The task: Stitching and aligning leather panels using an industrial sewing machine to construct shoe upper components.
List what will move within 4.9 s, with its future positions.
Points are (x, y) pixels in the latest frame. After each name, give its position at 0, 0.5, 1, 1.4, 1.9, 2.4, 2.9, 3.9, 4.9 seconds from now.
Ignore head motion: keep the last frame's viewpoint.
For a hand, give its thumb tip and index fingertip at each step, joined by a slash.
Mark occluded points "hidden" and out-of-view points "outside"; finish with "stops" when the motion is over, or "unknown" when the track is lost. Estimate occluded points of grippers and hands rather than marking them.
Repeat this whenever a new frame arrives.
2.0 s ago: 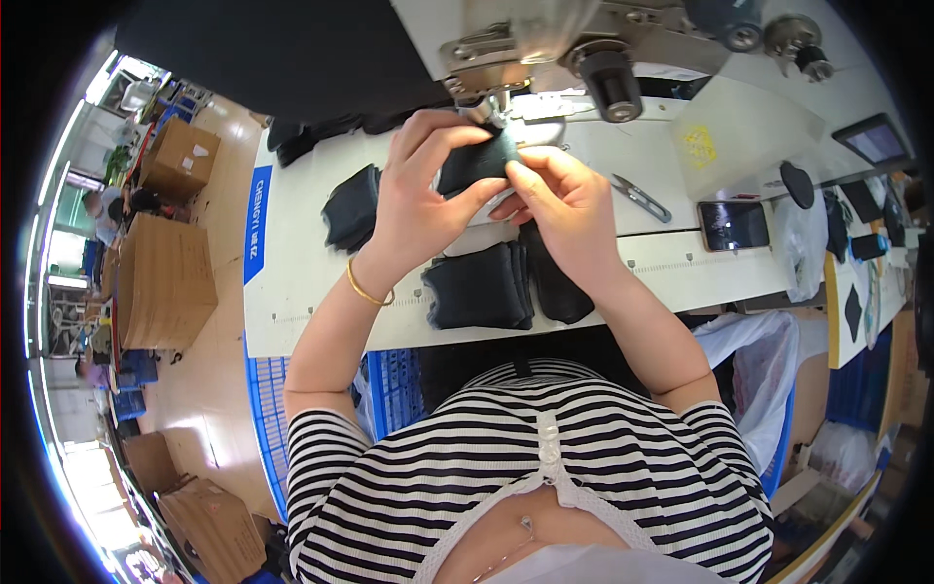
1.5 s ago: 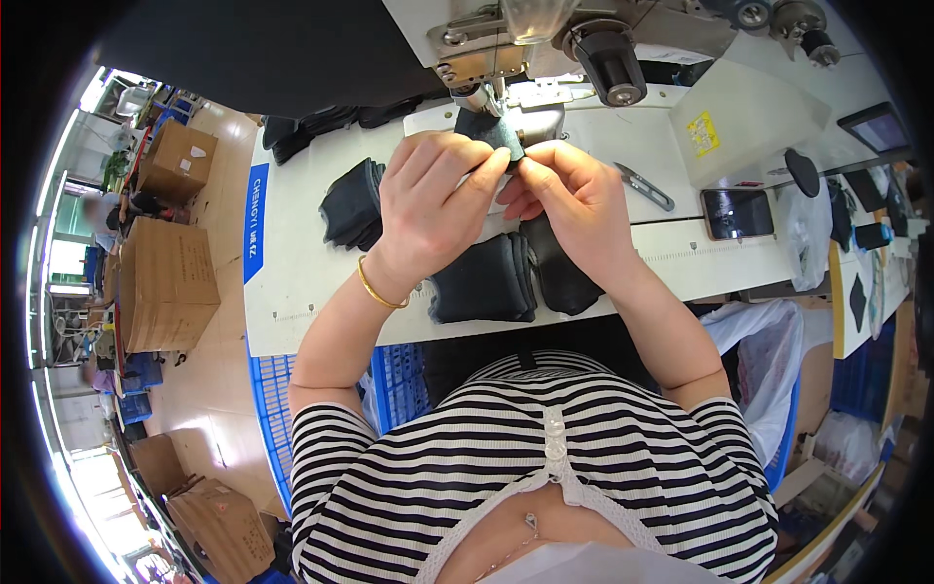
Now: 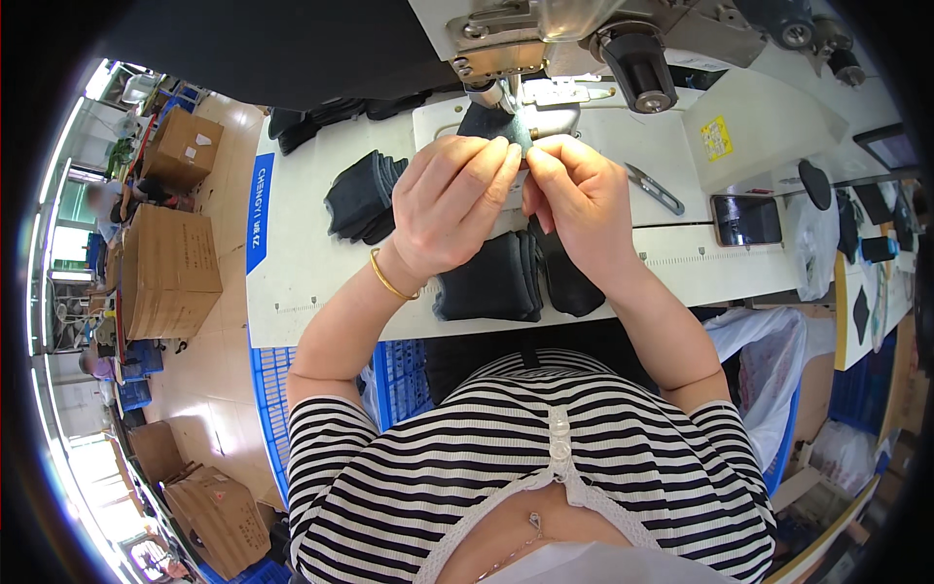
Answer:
dark leather panel: (493, 124) (492, 116) (484, 106) (494, 105) (486, 116) (361, 194) (352, 196) stops
dark leather panel: (479, 280) (479, 280) (479, 280) (479, 280) (479, 280) (479, 280) (504, 280) (506, 244) (513, 254)
black lining piece: (571, 280) (571, 280) (571, 280) (571, 280) (571, 280) (571, 280) (558, 251) (494, 269) hidden
left hand: (490, 175)/(511, 153) (484, 162)/(501, 126) (487, 139)/(498, 116) (504, 141)/(506, 125) (492, 136)/(477, 94) (357, 216)/(348, 176) (523, 255)/(509, 237) (512, 234)/(496, 224) (520, 208)/(506, 196)
right hand: (534, 154)/(526, 178) (533, 161)/(516, 173) (544, 171)/(528, 181) (561, 173)/(546, 184) (598, 222)/(617, 191) (589, 247)/(616, 208) (607, 235)/(617, 214) (577, 209)/(571, 191) (545, 221)/(543, 212)

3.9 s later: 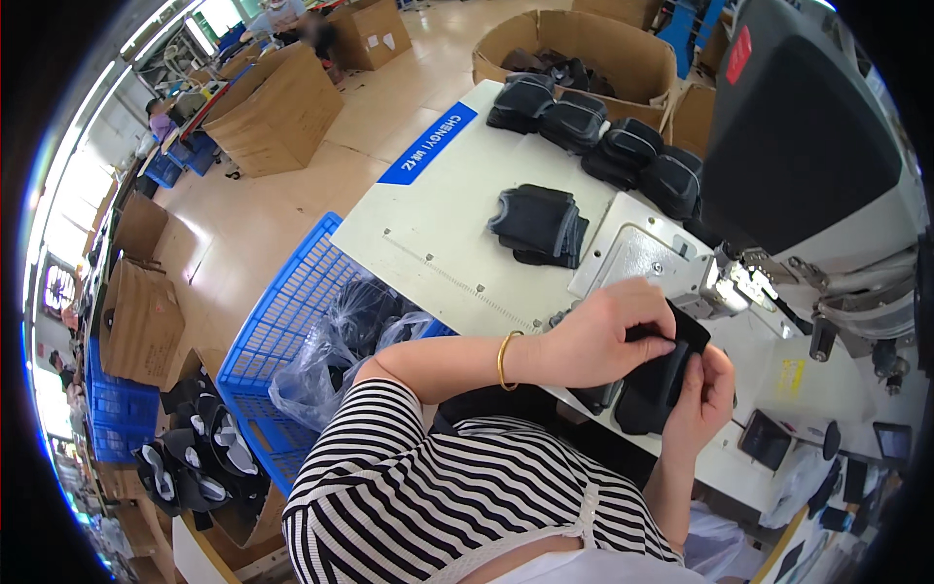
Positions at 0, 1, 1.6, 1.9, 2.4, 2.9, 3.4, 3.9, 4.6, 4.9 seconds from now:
dark leather panel: (660, 355) (661, 365) (661, 370) (661, 370) (669, 342) (670, 327) (683, 306) (684, 301) stops
left hand: (663, 350)/(664, 337) (678, 337)/(678, 323) (681, 337)/(686, 328) (680, 338)/(685, 329) (678, 297)/(682, 286) (681, 284)/(684, 273) (698, 266)/(701, 256) (697, 262)/(693, 246) (692, 254)/(695, 241) (698, 261)/(684, 240)
right hand: (695, 361)/(700, 346) (682, 356)/(682, 348) (686, 356)/(684, 351) (688, 356)/(685, 351) (678, 365)/(675, 362) (686, 358)/(676, 355) (701, 340)/(688, 336) (701, 339)/(688, 334) (692, 341)/(677, 337) (690, 342)/(676, 339)

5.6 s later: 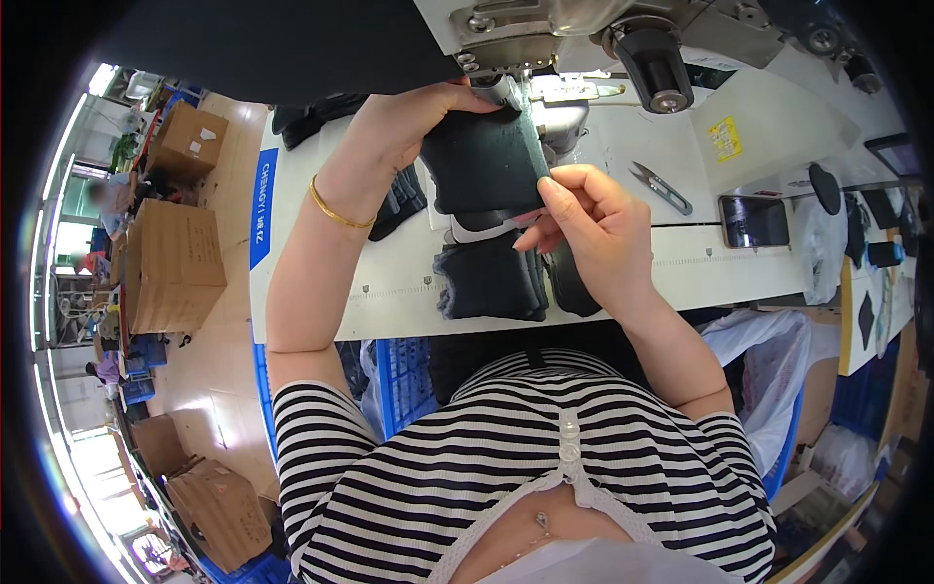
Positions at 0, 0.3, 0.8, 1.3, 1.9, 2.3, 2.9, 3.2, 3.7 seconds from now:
dark leather panel: (485, 158) (482, 148) (480, 137) (506, 145) (509, 125) (503, 123) (499, 122) (497, 117) (494, 108)
left hand: (491, 99)/(483, 88) (485, 90)/(483, 73) (472, 76)/(465, 61) (517, 174)/(503, 128) (515, 170)/(534, 158) (514, 174)/(535, 163) (503, 185)/(520, 156) (495, 181)/(514, 147) (486, 147)/(509, 127)
right hand: (549, 185)/(535, 189) (545, 174)/(531, 179) (536, 152)/(525, 157) (539, 164)/(530, 157) (549, 165)/(540, 176) (550, 156)/(538, 179) (545, 158)/(536, 184) (541, 149)/(530, 174) (541, 160)/(521, 174)

